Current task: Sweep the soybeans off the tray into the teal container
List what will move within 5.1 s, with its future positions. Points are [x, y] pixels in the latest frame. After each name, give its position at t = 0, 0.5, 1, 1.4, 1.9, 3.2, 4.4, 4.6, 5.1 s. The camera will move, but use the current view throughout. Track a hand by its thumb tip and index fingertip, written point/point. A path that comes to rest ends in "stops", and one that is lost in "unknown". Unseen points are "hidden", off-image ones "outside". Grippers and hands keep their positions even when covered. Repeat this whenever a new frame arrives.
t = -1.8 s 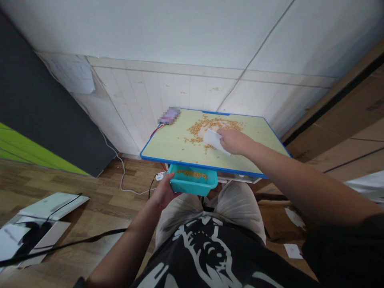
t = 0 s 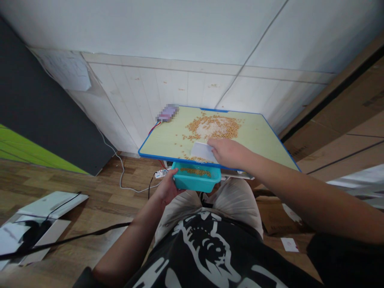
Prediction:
left hand: [178, 168]/[183, 167] [178, 168]/[183, 167] [178, 168]/[183, 167] [173, 169]/[178, 167] [154, 172]/[162, 171] [166, 169]/[172, 168] stops
right hand: [214, 150]/[210, 151] [214, 154]/[210, 155] [215, 146]/[211, 148] [205, 133]/[201, 133] [174, 135]/[172, 138] [194, 128]/[190, 127] [193, 145]/[189, 147] stops

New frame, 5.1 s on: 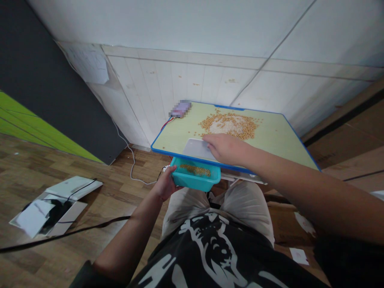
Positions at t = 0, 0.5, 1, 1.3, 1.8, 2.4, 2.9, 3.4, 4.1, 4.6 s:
left hand: [178, 165]/[182, 165] [170, 167]/[175, 167] [160, 169]/[167, 167] [159, 168]/[166, 167] [161, 169]/[168, 166] [169, 170]/[175, 170] [173, 169]/[180, 169] [175, 169]/[181, 168] stops
right hand: [209, 146]/[204, 147] [198, 133]/[194, 134] [176, 134]/[172, 135] [179, 140]/[174, 143] [199, 141]/[195, 142] [220, 103]/[216, 101] [221, 118]/[217, 118] [220, 122]/[217, 121] [217, 127]/[211, 128] [217, 130]/[211, 130]

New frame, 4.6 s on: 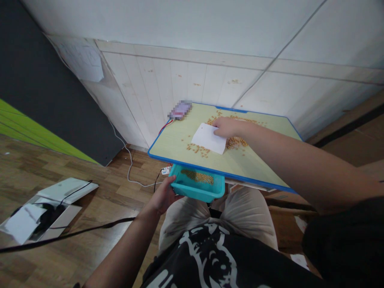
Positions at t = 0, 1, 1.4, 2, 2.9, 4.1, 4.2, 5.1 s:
left hand: [176, 175]/[182, 173] [177, 175]/[182, 172] [176, 175]/[181, 172] [176, 175]/[182, 172] [176, 175]/[181, 172] [154, 174]/[163, 172] stops
right hand: [219, 134]/[212, 134] [225, 140]/[219, 141] [223, 144]/[216, 146] [223, 151]/[216, 153] [223, 142]/[217, 143] [204, 138]/[199, 141] [202, 141]/[198, 144] [201, 148]/[197, 150]

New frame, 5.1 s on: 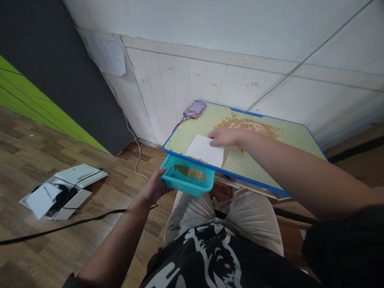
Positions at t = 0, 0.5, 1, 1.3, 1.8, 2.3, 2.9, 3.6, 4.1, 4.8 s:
left hand: [168, 167]/[176, 168] [168, 168]/[175, 168] [156, 169]/[164, 168] [151, 166]/[160, 166] [155, 167]/[162, 166] [167, 176]/[174, 176] [196, 180]/[200, 176] [213, 181]/[213, 177] [213, 183]/[210, 179] [215, 183]/[213, 178]
right hand: [213, 148]/[209, 150] [213, 140]/[207, 141] [201, 134]/[195, 135] [194, 136]/[189, 138] [193, 144]/[189, 147] [224, 161]/[221, 162] [320, 174]/[320, 168] [350, 178]/[350, 174] [350, 137]/[343, 129] [315, 154]/[313, 149]

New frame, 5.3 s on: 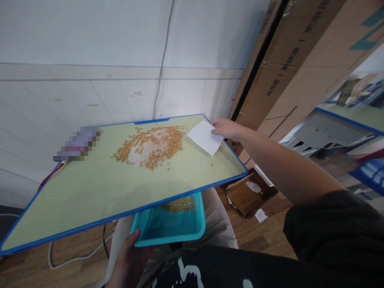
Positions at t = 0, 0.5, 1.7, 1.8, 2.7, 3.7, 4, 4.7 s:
left hand: [140, 224]/[148, 209] [142, 223]/[151, 209] [142, 224]/[153, 208] [143, 224]/[153, 208] [143, 223]/[152, 207] [115, 240]/[129, 222] [110, 245]/[124, 227] [79, 259]/[100, 238]
right hand: [213, 136]/[209, 132] [227, 140]/[227, 136] [210, 153]/[205, 147] unknown

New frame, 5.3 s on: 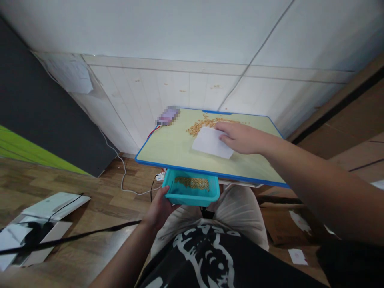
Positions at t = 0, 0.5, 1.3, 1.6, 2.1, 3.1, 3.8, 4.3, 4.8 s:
left hand: [170, 185]/[177, 180] [196, 184]/[201, 181] [198, 184]/[203, 183] [199, 184]/[204, 183] [202, 184]/[205, 182] [206, 186]/[208, 180] [205, 186]/[209, 182] [205, 186]/[208, 182] [202, 184]/[204, 181]
right hand: [220, 138]/[214, 137] [280, 136]/[272, 134] [257, 126]/[249, 127] [246, 125]/[239, 128] [245, 127]/[238, 130] [275, 137]/[271, 138] [265, 157]/[257, 154] [264, 146]/[256, 143] [272, 133]/[264, 130]

